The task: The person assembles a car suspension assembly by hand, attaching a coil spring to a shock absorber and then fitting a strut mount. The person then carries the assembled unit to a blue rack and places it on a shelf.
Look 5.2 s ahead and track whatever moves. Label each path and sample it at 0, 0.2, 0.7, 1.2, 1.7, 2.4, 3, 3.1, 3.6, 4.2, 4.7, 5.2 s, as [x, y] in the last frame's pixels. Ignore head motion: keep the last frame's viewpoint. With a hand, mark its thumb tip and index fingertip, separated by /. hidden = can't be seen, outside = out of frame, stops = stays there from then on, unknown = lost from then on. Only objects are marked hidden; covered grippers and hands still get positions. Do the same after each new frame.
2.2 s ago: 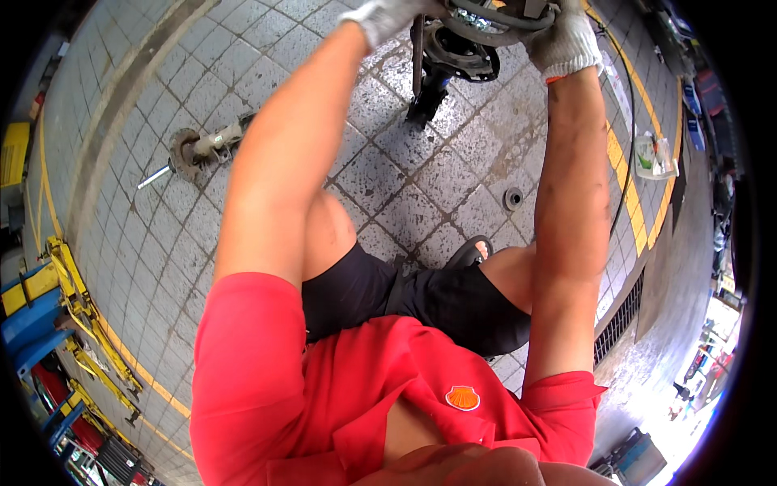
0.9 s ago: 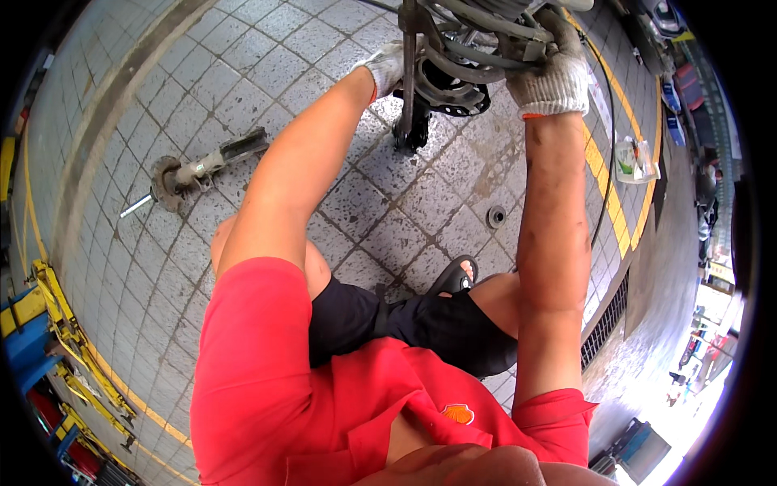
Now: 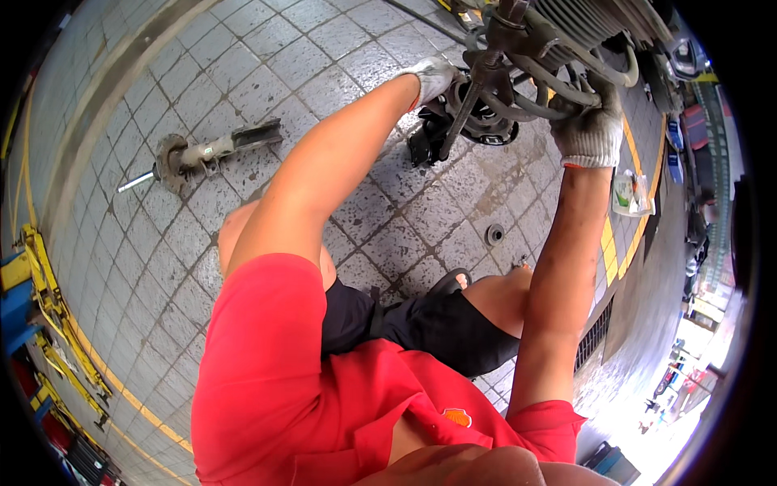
coil spring strut assembly with spring compressors: [522, 67] [537, 76] [557, 96] [555, 90] [540, 100] [536, 98] [527, 100] [525, 98] [519, 105] [517, 110] [521, 103] [539, 109]
left hand: [456, 73]/[463, 85] [454, 79]/[460, 92] [477, 99]/[476, 116] [475, 94]/[474, 104] [475, 99]/[478, 108] [472, 98]/[477, 106] [473, 97]/[475, 99] [477, 96]/[478, 100] [479, 98]/[482, 109] [483, 103]/[486, 110] [470, 101]/[472, 104] [467, 103]/[483, 107]
right hand: [593, 74]/[581, 67] [608, 81]/[585, 71] [620, 105]/[603, 95] [618, 109]/[596, 94] [618, 116]/[601, 102] [613, 118]/[597, 105] [596, 111]/[596, 97] [594, 113]/[594, 102] [575, 114]/[576, 100] [573, 122]/[560, 113] [580, 123]/[556, 108] [566, 142]/[564, 122]

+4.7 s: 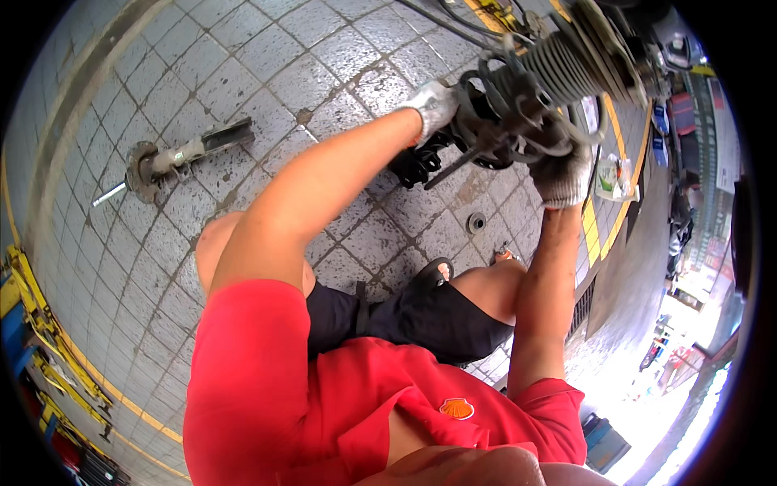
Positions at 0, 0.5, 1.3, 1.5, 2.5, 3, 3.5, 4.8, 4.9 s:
coil spring strut assembly with spring compressors: [516, 103] [535, 110] [541, 139] [539, 154] [569, 137] [552, 133] [522, 120] [557, 138] [556, 140]
left hand: [461, 96]/[462, 97] [457, 99]/[474, 103] [468, 124]/[478, 131] [471, 129]/[481, 137] [517, 133]/[510, 118] [492, 114]/[499, 116] [463, 96]/[470, 94] [459, 112]/[475, 112] [461, 114]/[477, 113]
right hand: [577, 132]/[554, 113] [560, 147]/[559, 125] [561, 173]/[560, 161] [566, 182]/[562, 170] [607, 168]/[593, 149] [558, 166]/[554, 161] [548, 157]/[558, 129] [661, 108]/[649, 97] [660, 110]/[647, 100]

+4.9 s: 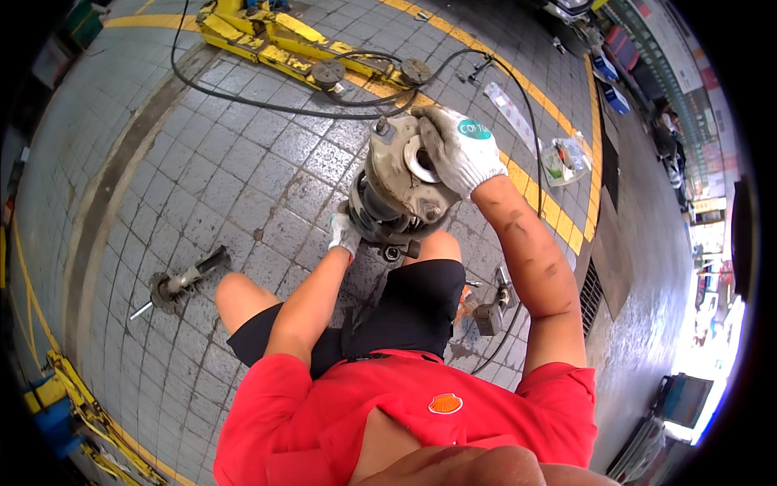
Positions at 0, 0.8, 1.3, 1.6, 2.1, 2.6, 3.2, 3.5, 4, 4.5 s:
coil spring strut assembly with spring compressors: [396, 191] [419, 186] [433, 180] [426, 184] [422, 180] [415, 172] [408, 178] [405, 177] [391, 187] [391, 189]
left hand: [344, 199]/[358, 190] [376, 196]/[375, 193] [401, 224]/[387, 193] [400, 209]/[397, 194] [396, 215]/[396, 207] [392, 208]/[389, 200] [384, 210]/[384, 203] [385, 211]/[383, 194] [348, 207]/[363, 193] [363, 195]/[369, 192]
right hand: [424, 123]/[424, 117] [450, 208]/[446, 189] [464, 194]/[457, 186] [458, 194]/[450, 196] [450, 204]/[438, 200] [445, 195]/[437, 184] [440, 201]/[431, 196] [433, 216]/[429, 202] [432, 212]/[434, 203] [419, 222]/[419, 209]

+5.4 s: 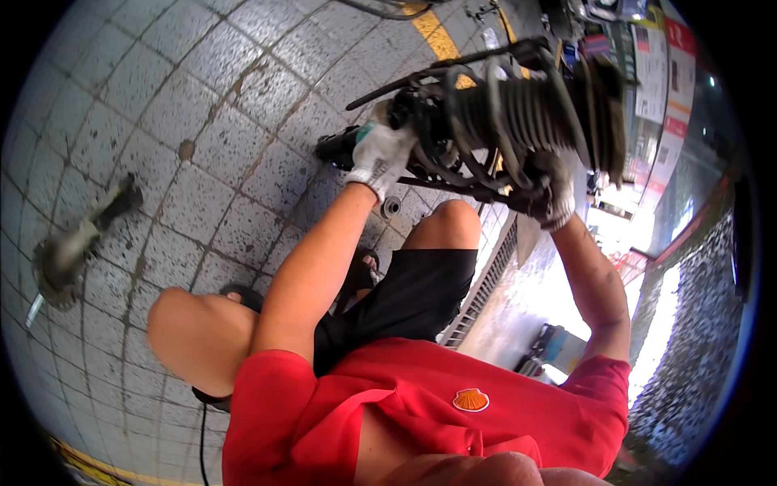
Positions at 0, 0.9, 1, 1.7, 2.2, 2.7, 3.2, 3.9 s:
coil spring strut assembly with spring compressors: [480, 122] [398, 69] [390, 66] [378, 69] [456, 124] [367, 71] [429, 100] [417, 77]
left hand: [416, 118]/[403, 112] [327, 127]/[325, 97] [306, 131]/[301, 94] [373, 119]/[374, 99] [385, 126]/[386, 111] [352, 138]/[353, 121] [427, 134]/[426, 121] [348, 108]/[359, 96]
right hand: [523, 173]/[521, 155] [508, 154]/[485, 105] [517, 156]/[490, 114] [544, 162]/[512, 127] [517, 156]/[516, 128] [487, 199]/[483, 194] [415, 209]/[412, 208] [457, 134]/[428, 128]

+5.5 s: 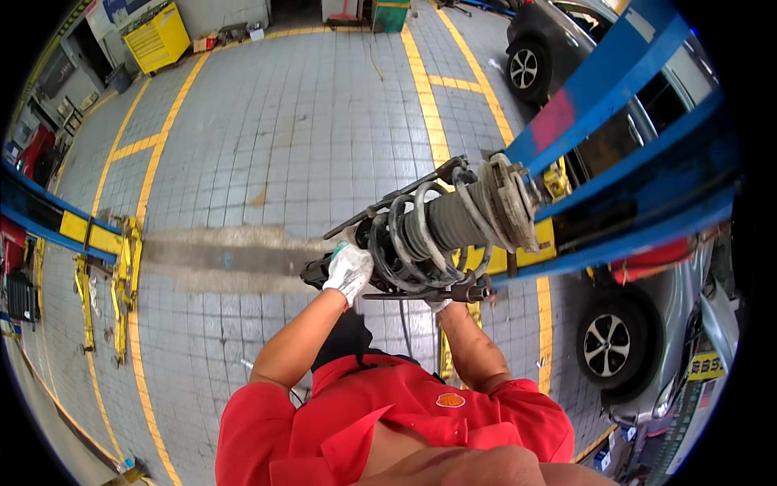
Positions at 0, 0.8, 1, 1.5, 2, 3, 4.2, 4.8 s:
coil spring strut assembly with spring compressors: [419, 231] [414, 27] [416, 17] outside outside outside [546, 9] [538, 11]
left hand: [362, 256]/[362, 262] [396, 24]/[392, 28] [399, 9]/[396, 13] outside outside outside [541, 7]/[539, 8] [533, 10]/[531, 10]
right hand: [425, 252]/[415, 243] [413, 42]/[410, 38] [414, 29]/[411, 28] outside outside outside [544, 9]/[543, 10] [539, 13]/[538, 13]

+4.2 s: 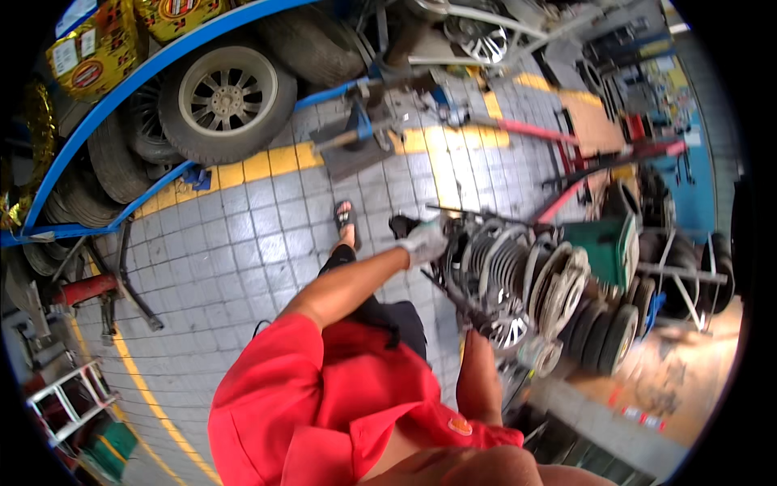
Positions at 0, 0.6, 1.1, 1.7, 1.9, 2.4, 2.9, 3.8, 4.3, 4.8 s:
coil spring strut assembly with spring compressors: [498, 270] [474, 162] [453, 136] [444, 133] [445, 133] [443, 140] [429, 137] [427, 120] [430, 118] [432, 112]
left hand: [464, 247]/[457, 228] [438, 157]/[430, 146] [422, 134]/[425, 133] [415, 124]/[419, 123] [417, 124]/[420, 121] [414, 130]/[418, 127] [408, 134]/[412, 128] [403, 133]/[405, 131] [402, 129]/[402, 123] [405, 134]/[391, 129]
right hand: [481, 274]/[472, 268] [475, 178]/[466, 173] [460, 157]/[451, 150] [440, 161]/[443, 149] [439, 163]/[444, 149] [436, 171]/[441, 154] [440, 159]/[436, 157] [452, 133]/[444, 129] [455, 127]/[448, 123] [448, 123]/[442, 115]

